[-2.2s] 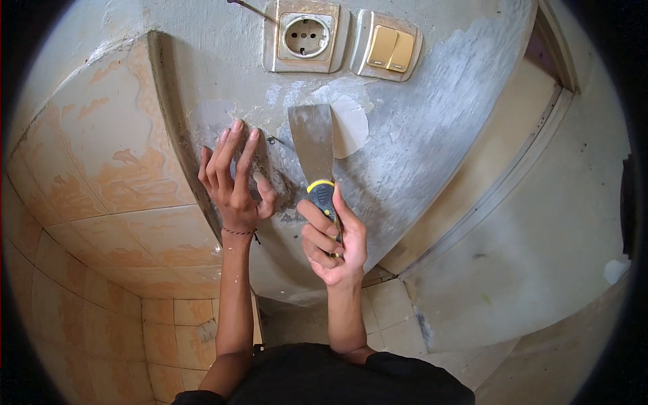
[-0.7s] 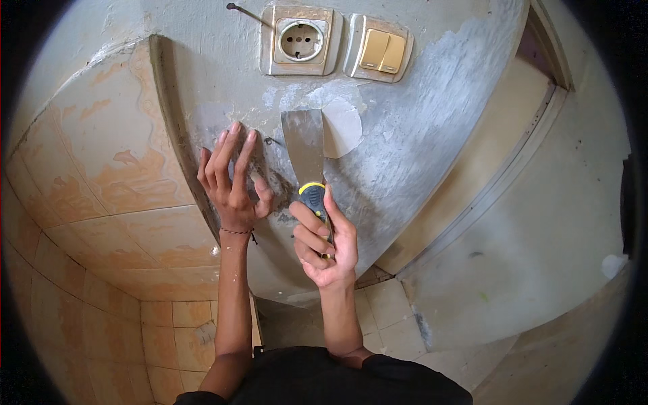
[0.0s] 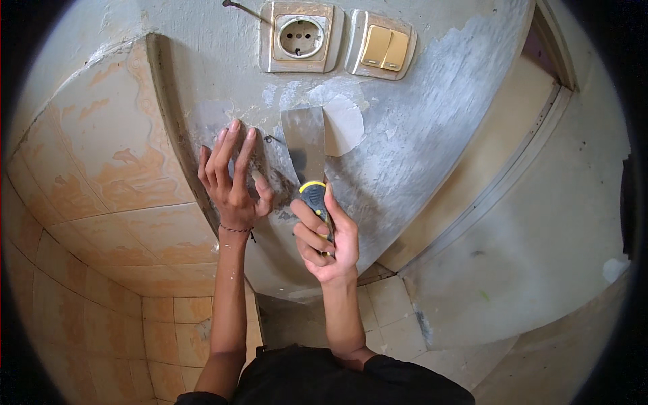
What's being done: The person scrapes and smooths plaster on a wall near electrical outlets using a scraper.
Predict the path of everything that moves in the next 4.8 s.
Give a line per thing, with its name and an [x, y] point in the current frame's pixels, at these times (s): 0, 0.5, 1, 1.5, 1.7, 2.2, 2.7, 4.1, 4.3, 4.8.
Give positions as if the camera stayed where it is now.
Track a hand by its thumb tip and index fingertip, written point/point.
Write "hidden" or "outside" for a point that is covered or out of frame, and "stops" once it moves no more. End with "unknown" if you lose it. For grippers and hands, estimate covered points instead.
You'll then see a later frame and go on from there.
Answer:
metal scraper with grey and yellow handle: [310, 173] [314, 173] [315, 171] [312, 172] [311, 172] [310, 172] [316, 172] [322, 175] stops
right hand: [333, 186]/[318, 177] [336, 184]/[323, 207] [335, 183]/[320, 200] [333, 181]/[318, 201] [334, 179]/[318, 200] [333, 182]/[318, 204] [340, 178]/[323, 203] [346, 180]/[304, 167] stops

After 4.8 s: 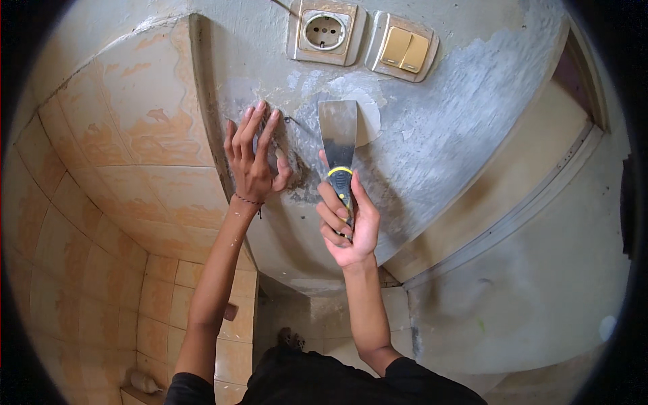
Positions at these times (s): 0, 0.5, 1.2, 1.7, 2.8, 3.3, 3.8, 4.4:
metal scraper with grey and yellow handle: [339, 162] [336, 167] [336, 166] [324, 165] [324, 159] [328, 164] [324, 160] [324, 156]
right hand: [360, 169]/[320, 154] [357, 175]/[318, 158] [357, 176]/[318, 157] [346, 173]/[309, 155] [343, 168]/[308, 149] [347, 171]/[310, 154] [345, 168]/[306, 150] [341, 168]/[308, 147]

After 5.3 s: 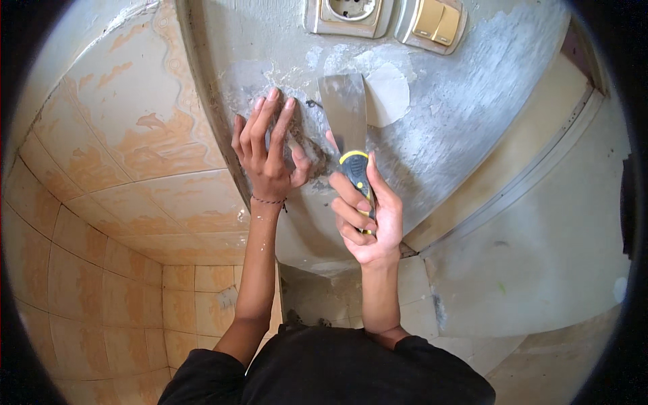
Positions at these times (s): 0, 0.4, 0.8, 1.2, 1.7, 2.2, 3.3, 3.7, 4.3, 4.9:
metal scraper with grey and yellow handle: [351, 145] [352, 143] [350, 149] [352, 149] [353, 149] [375, 146] [367, 145] [365, 143] [367, 137] [373, 134]

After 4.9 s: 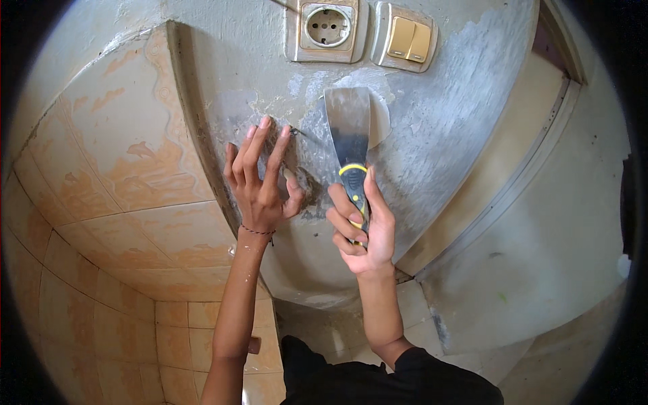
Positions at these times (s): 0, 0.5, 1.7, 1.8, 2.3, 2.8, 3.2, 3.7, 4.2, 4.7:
metal scraper with grey and yellow handle: [352, 158] [347, 168] [344, 169] [346, 165] [344, 174] [346, 166] [349, 166] [346, 175] [344, 170] [343, 176]
right hand: [372, 171]/[347, 164] [371, 174]/[353, 185] [366, 175]/[347, 186] [367, 174]/[348, 183] [367, 179]/[353, 205] [369, 172]/[353, 201] [372, 174]/[356, 202] [369, 178]/[329, 173] [369, 175]/[324, 168] [368, 182]/[325, 177]

